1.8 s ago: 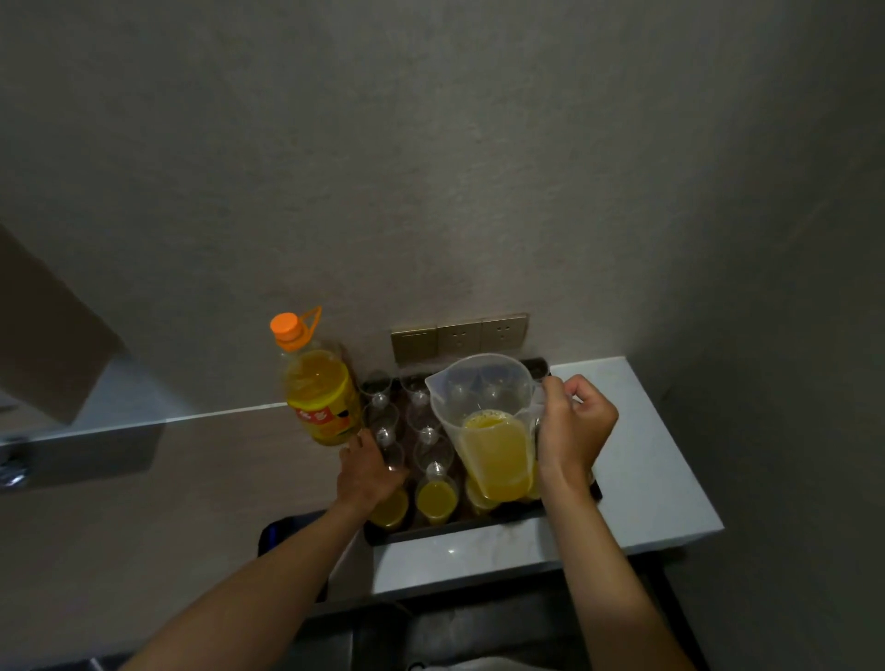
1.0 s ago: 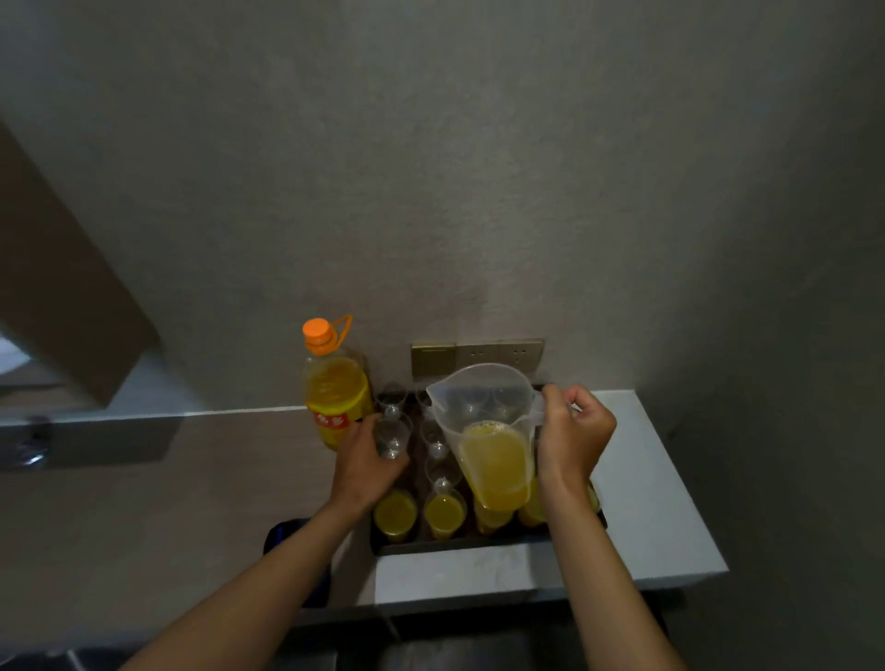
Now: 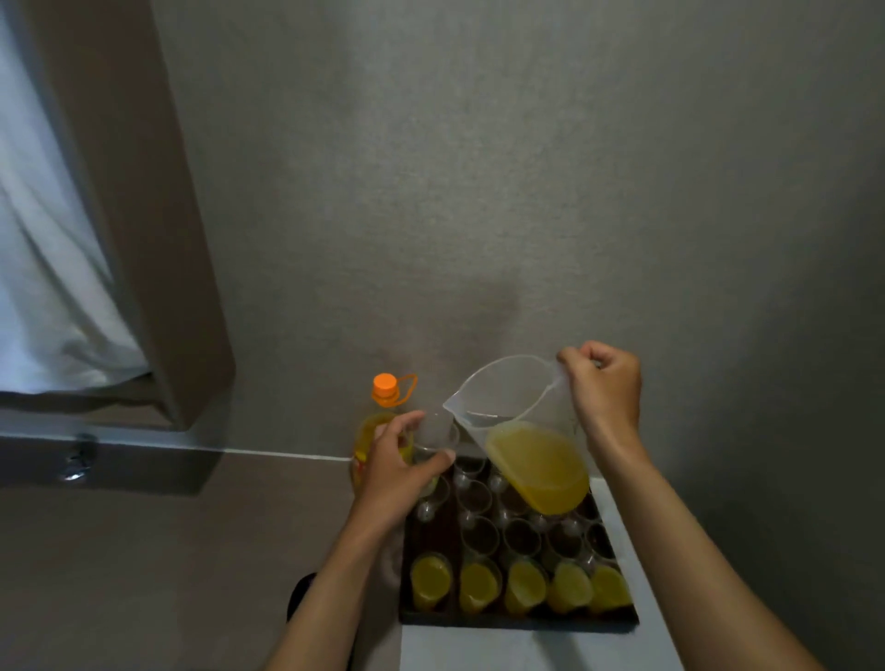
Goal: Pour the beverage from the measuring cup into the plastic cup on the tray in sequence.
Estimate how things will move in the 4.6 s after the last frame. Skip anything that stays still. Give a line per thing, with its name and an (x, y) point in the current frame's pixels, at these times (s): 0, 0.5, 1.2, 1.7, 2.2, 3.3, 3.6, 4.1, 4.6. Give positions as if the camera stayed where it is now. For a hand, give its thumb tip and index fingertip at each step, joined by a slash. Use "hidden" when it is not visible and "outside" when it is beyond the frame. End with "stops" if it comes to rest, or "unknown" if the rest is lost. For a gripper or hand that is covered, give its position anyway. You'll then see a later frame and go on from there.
clear plastic measuring jug: (526, 433) (533, 403) (532, 385) (526, 374) (524, 370) (529, 372) (528, 370) (527, 371) (521, 374)
small clear plastic cup: (430, 439) (426, 431) (427, 424) (424, 431) (416, 442) (409, 454) stops
left hand: (456, 453)/(429, 414) (453, 444)/(427, 403) (456, 433)/(431, 391) (454, 440)/(429, 400) (445, 453)/(419, 413) (438, 462)/(415, 423) stops
right hand: (564, 355)/(582, 380) (545, 309)/(572, 333) (532, 291)/(554, 312) (523, 279)/(550, 301) (518, 271)/(545, 293) (523, 269)/(548, 293) (523, 265)/(549, 289) (519, 265)/(544, 286) (512, 272)/(536, 292)

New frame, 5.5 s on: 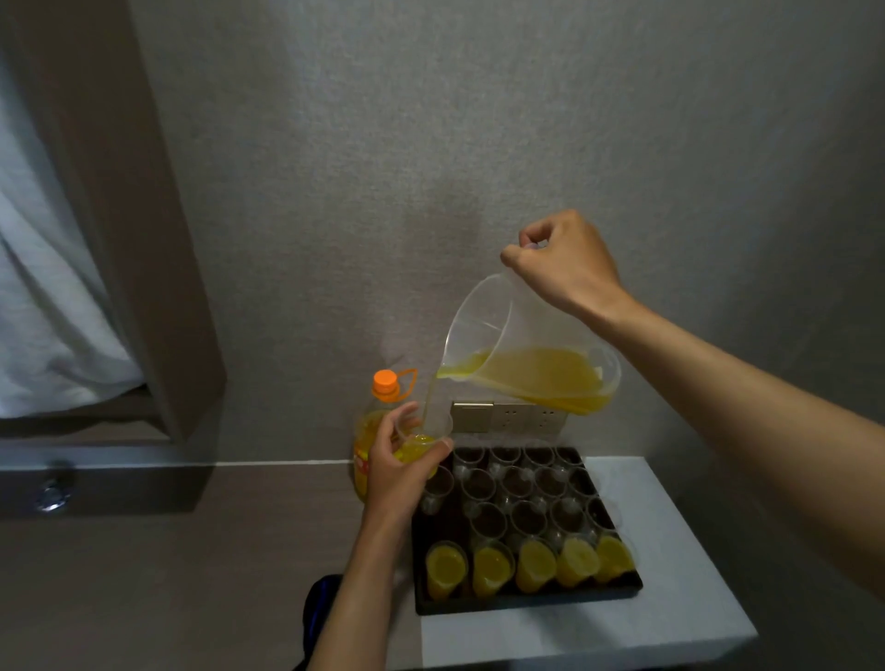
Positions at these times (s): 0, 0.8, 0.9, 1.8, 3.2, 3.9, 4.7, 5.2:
right hand: (513, 252)/(534, 269) (509, 248)/(538, 265) (511, 247)/(539, 263) (511, 241)/(533, 257) (500, 242)/(525, 257) (508, 245)/(530, 260) (518, 245)/(543, 258) (520, 244)/(554, 257)

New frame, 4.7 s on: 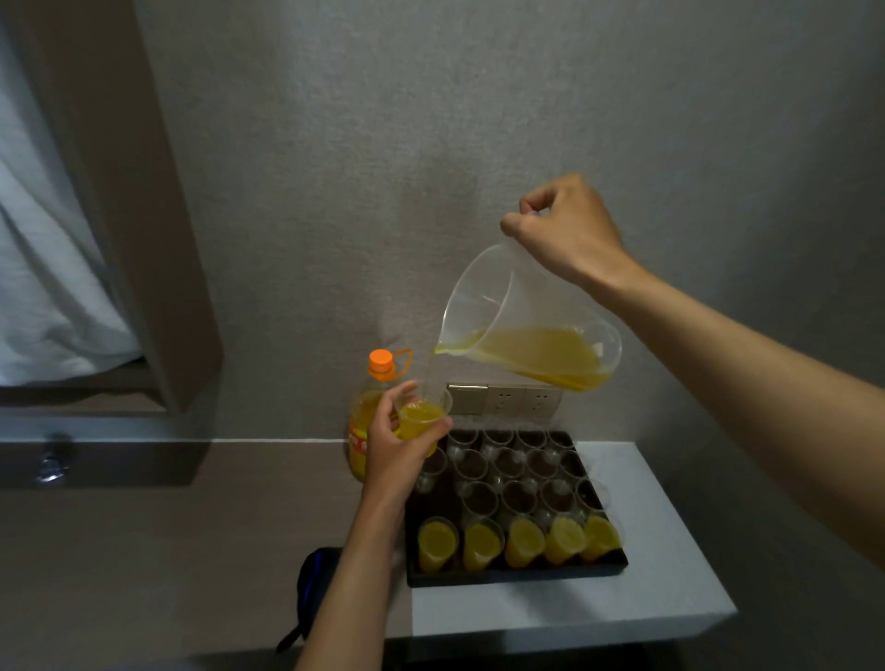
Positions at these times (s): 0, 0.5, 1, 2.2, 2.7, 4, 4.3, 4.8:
clear plastic measuring jug: (528, 320) (531, 319) (532, 317) (531, 320) (533, 321) (541, 337) (538, 345) (519, 371)
small clear plastic cup: (420, 414) (423, 412) (425, 411) (426, 413) (426, 416) (442, 417) stops
left hand: (450, 421)/(422, 385) (452, 421)/(425, 383) (453, 419)/(425, 383) (454, 420)/(426, 384) (453, 424)/(427, 387) (468, 427)/(445, 391) stops
right hand: (514, 222)/(538, 235) (515, 221)/(549, 234) (515, 222)/(547, 234) (511, 222)/(547, 236) (515, 224)/(550, 235) (518, 247)/(540, 260) (515, 257)/(538, 269) (532, 290)/(557, 305)

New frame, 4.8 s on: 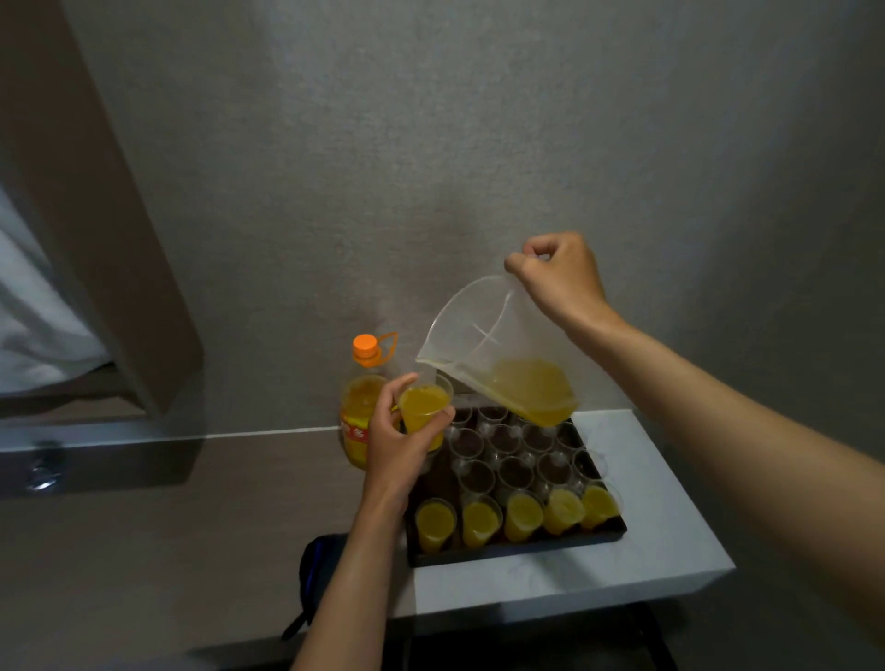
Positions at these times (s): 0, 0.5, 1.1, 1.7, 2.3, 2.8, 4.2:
clear plastic measuring jug: (502, 350) (510, 376) (531, 411) (534, 409) (537, 407) (542, 412) (585, 416)
small clear plastic cup: (425, 408) (438, 421) (439, 443) (434, 474) (436, 473) (443, 473) (436, 480)
left hand: (451, 413)/(425, 379) (460, 432)/(432, 403) (451, 460)/(428, 430) (449, 491)/(427, 467) (455, 497)/(426, 462) (458, 487)/(429, 460) (504, 481)/(467, 440)
right hand: (512, 263)/(538, 278) (562, 315)/(574, 333) (592, 369)/(602, 395) (596, 375)/(604, 402) (594, 376)/(603, 400) (601, 383)/(606, 406) (645, 392)/(653, 416)

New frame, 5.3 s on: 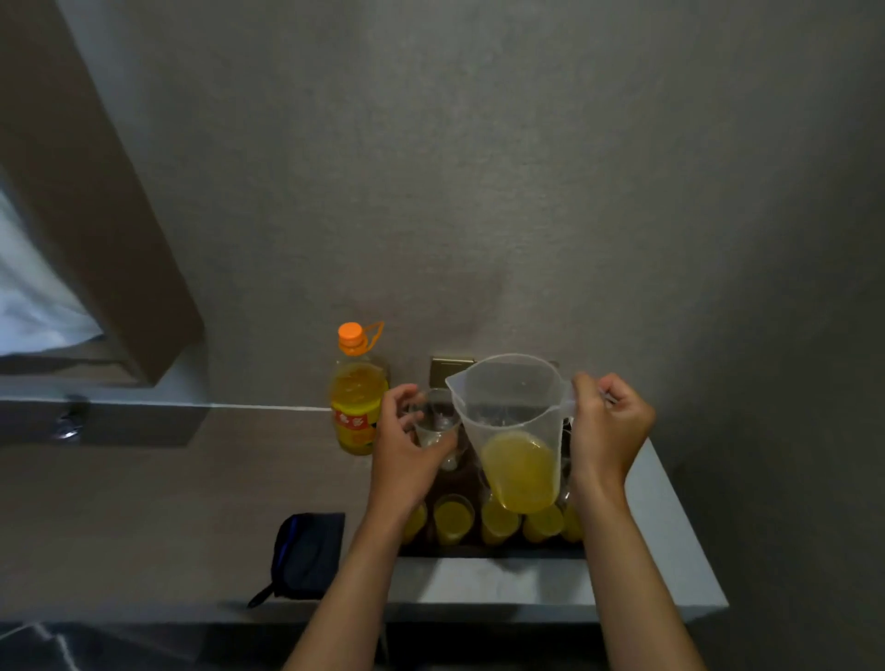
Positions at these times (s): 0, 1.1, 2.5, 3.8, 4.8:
clear plastic measuring jug: (513, 432) (487, 388) (478, 345) (464, 318) (461, 304)
small clear plastic cup: (434, 421) (396, 419) (381, 407) (371, 405) (366, 397)
left hand: (458, 432)/(420, 388) (419, 433)/(386, 387) (407, 425)/(381, 382) (397, 417)/(369, 376) (392, 403)/(364, 366)
right hand: (577, 383)/(585, 412) (498, 288)/(519, 315) (463, 237)/(493, 261) (445, 208)/(472, 226) (441, 193)/(471, 212)

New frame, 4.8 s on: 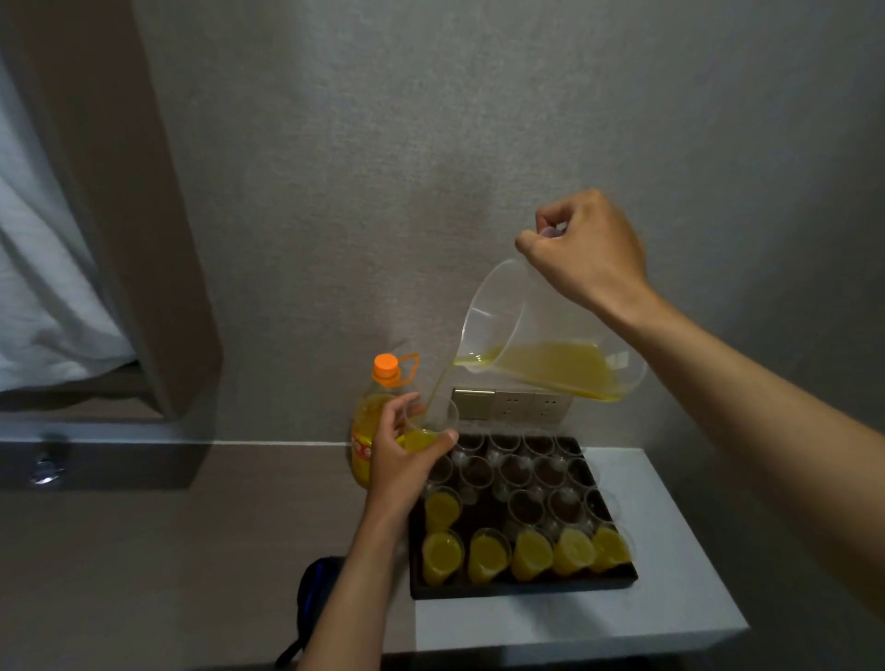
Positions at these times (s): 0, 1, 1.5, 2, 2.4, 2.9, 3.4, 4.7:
clear plastic measuring jug: (548, 335) (540, 332) (537, 335) (537, 341) (541, 349) (542, 348) (541, 348) (531, 353)
right hand: (532, 233)/(561, 251) (524, 238)/(546, 253) (520, 239)/(543, 257) (516, 245)/(541, 261) (521, 247)/(544, 266) (519, 248)/(543, 268) (518, 249)/(540, 267) (506, 260)/(528, 278)

